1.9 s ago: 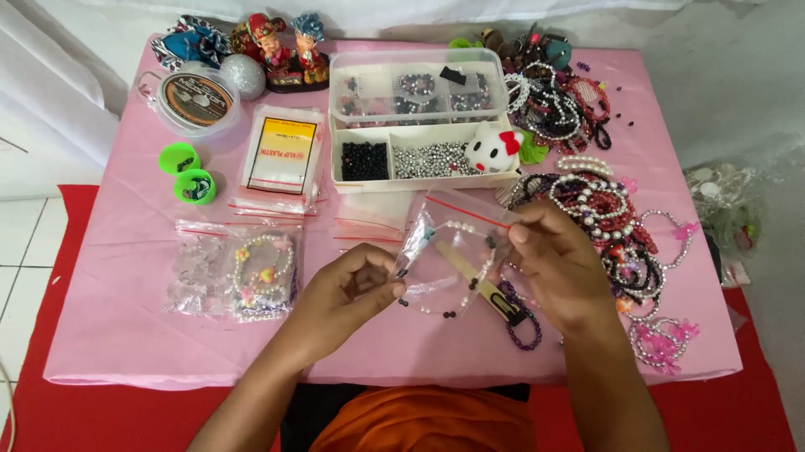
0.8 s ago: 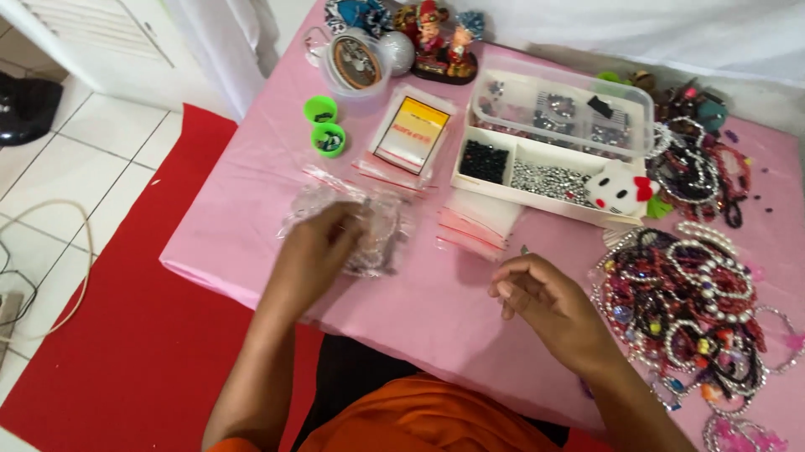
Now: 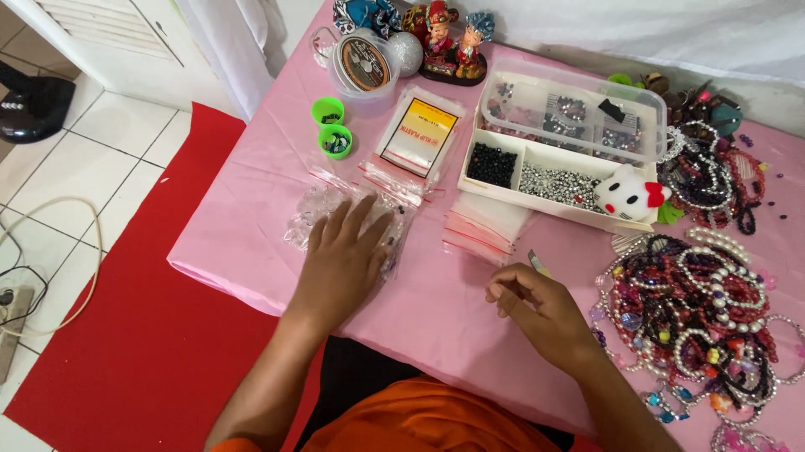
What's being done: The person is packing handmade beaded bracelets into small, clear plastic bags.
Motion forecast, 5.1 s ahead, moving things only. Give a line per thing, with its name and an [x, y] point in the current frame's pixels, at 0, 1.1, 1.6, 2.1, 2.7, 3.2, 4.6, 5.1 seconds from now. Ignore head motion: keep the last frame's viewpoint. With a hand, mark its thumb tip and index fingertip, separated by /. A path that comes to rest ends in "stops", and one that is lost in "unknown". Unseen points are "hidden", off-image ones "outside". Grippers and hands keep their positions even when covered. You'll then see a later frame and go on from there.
tangled bunch of colorful beaded bracelets: [692, 308] [692, 308] [692, 308] [692, 308] [660, 296] [670, 286] [732, 297] [712, 297]
left hand: [383, 248]/[389, 216] [411, 223]/[410, 190] [416, 226]/[410, 185] [531, 232]/[539, 224] [536, 262]/[537, 259] [527, 259]/[535, 260] [524, 259]/[531, 258] [517, 259]/[526, 259]
right hand: [496, 290]/[488, 293] [496, 295]/[488, 303] [500, 291]/[487, 296] [617, 251]/[605, 253] [663, 337]/[726, 274] [709, 308]/[758, 278] outside [786, 297]/outside

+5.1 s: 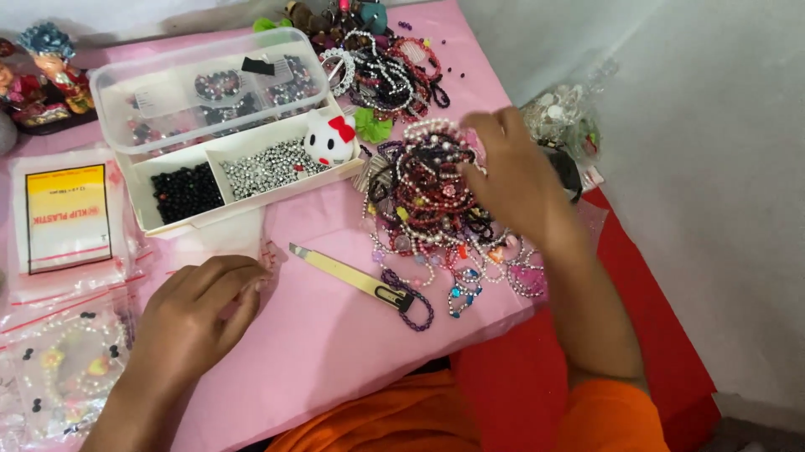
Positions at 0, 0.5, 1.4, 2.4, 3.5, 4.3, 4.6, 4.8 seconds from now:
white pearl bracelet with red, pink and purple charms: hidden hidden hidden [488, 183] [238, 263] [263, 261] [256, 257] [248, 247]
large cream pearl bracelet: hidden [430, 232] [446, 184] stops
left hand: [251, 282]/[260, 274] [253, 280]/[262, 272] [253, 282]/[265, 275] [257, 285]/[267, 275] [148, 262]/[171, 262] [180, 292]/[209, 284] [155, 289]/[213, 258] [133, 287]/[209, 228]
right hand: [460, 164]/[462, 128] [438, 237]/[433, 227] [467, 230]/[463, 241] [528, 156]/[498, 167] [292, 209]/[279, 203] [325, 174]/[307, 195] [330, 172]/[305, 189] [326, 171]/[293, 177]

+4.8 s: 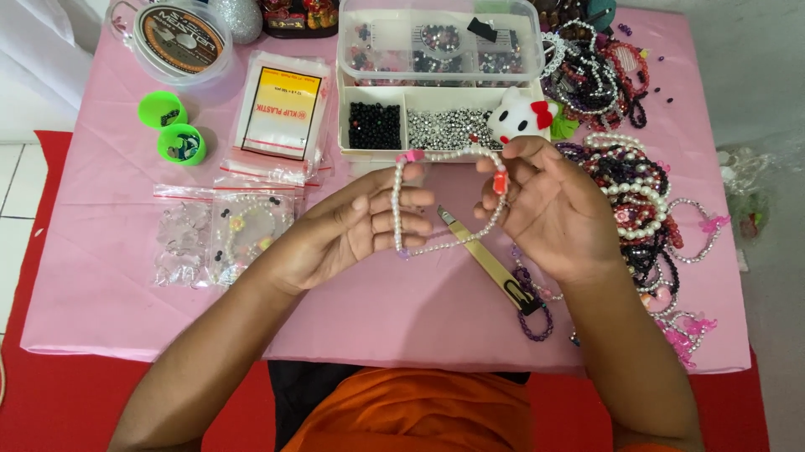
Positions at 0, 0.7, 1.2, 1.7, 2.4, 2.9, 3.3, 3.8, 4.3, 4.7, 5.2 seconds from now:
white pearl bracelet with red, pink and purple charms: [449, 201] [439, 193] [443, 191] [448, 189] [445, 213] [436, 218] [412, 238] [410, 244] [415, 235] [406, 218] [426, 225]
left hand: [364, 200]/[419, 171] [335, 184]/[414, 150] [332, 189]/[416, 159] [322, 177]/[409, 162] [426, 261]/[439, 239] [426, 257]/[419, 252] [420, 258]/[423, 245] [420, 269]/[422, 254] [425, 249]/[423, 236] [402, 207]/[373, 183] [421, 239]/[428, 227]
right hand: [550, 157]/[509, 151] [582, 138]/[502, 118] [586, 136]/[511, 123] [610, 134]/[532, 114] [572, 150]/[480, 143] [491, 182]/[456, 157] [462, 206]/[452, 172] [433, 254]/[423, 233] [434, 252]/[422, 243] [447, 248]/[434, 241] [441, 240]/[426, 230]

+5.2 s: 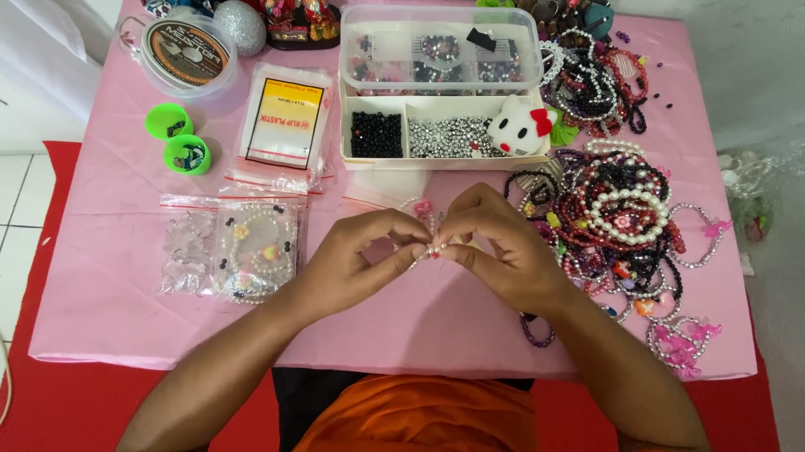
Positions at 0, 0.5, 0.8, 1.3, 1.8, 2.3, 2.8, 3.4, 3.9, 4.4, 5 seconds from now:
left hand: [422, 249]/[429, 237] [425, 248]/[431, 240] [427, 250]/[426, 250] [416, 245]/[418, 248] [419, 248]/[421, 249] [421, 250]/[418, 252] [418, 246]/[418, 246] [418, 249]/[420, 246] [417, 249]/[418, 248] [422, 251]/[422, 252] [412, 244]/[415, 243]
right hand: [442, 249]/[427, 239] [440, 241]/[429, 233] [437, 246]/[429, 237] [435, 261]/[432, 251] [438, 243]/[435, 247] [443, 247]/[436, 258] [446, 248]/[437, 259] [447, 252]/[440, 245] [434, 251]/[434, 251] [439, 246]/[433, 256] [455, 241]/[447, 249]

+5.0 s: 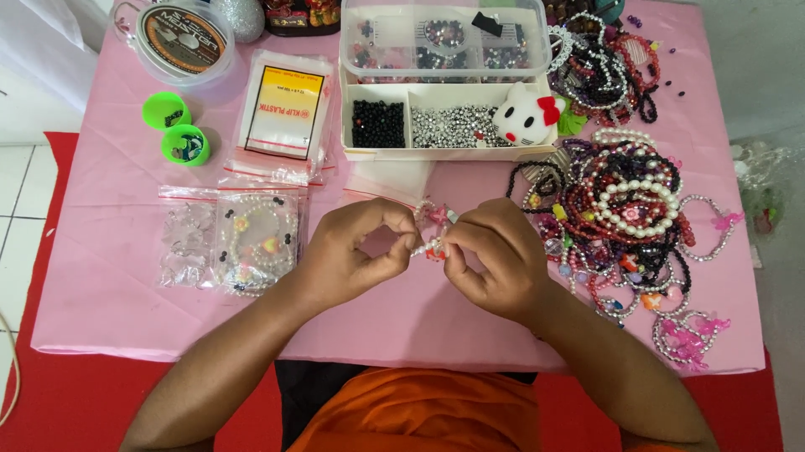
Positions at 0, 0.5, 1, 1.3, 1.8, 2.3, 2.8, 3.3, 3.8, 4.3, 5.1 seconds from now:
left hand: [412, 236]/[415, 234] [425, 245]/[429, 212] [425, 242]/[430, 218] [427, 244]/[430, 224] [425, 235]/[427, 230] [425, 242]/[425, 236] [423, 240]/[426, 238] [420, 240]/[424, 235] [421, 240]/[423, 237] [426, 244]/[427, 241] [433, 230]/[426, 216]
right hand: [456, 232]/[448, 241] [452, 230]/[443, 235] [447, 229]/[440, 230] [446, 228]/[440, 227] [446, 234]/[440, 234] [440, 242]/[436, 246] [444, 242]/[438, 246] [435, 245]/[431, 238] [441, 239]/[435, 243] [444, 244]/[437, 249] [455, 228]/[445, 230]

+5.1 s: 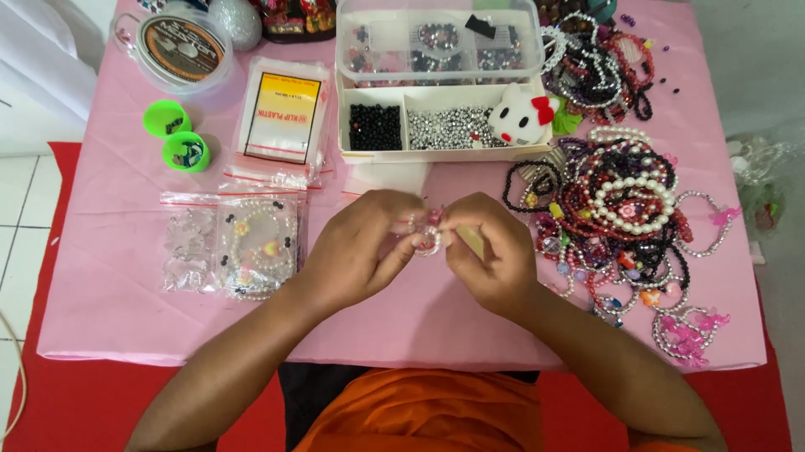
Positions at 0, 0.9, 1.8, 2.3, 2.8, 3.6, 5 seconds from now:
white pearl bracelet with red, pink and purple charms: [426, 232] [401, 242] [441, 198] [440, 192] [446, 215] [432, 249] [429, 256]
left hand: [427, 230]/[420, 217] [407, 231]/[403, 231] [354, 181]/[389, 163] [368, 188]/[385, 147] [391, 201]/[393, 171] [392, 210]/[398, 189] [379, 201]/[376, 201]
right hand: [449, 228]/[439, 230] [406, 273]/[409, 258] [550, 158]/[499, 160] [507, 191]/[489, 145] [508, 239]/[478, 211] [474, 204]/[474, 199] [443, 218]/[438, 221]

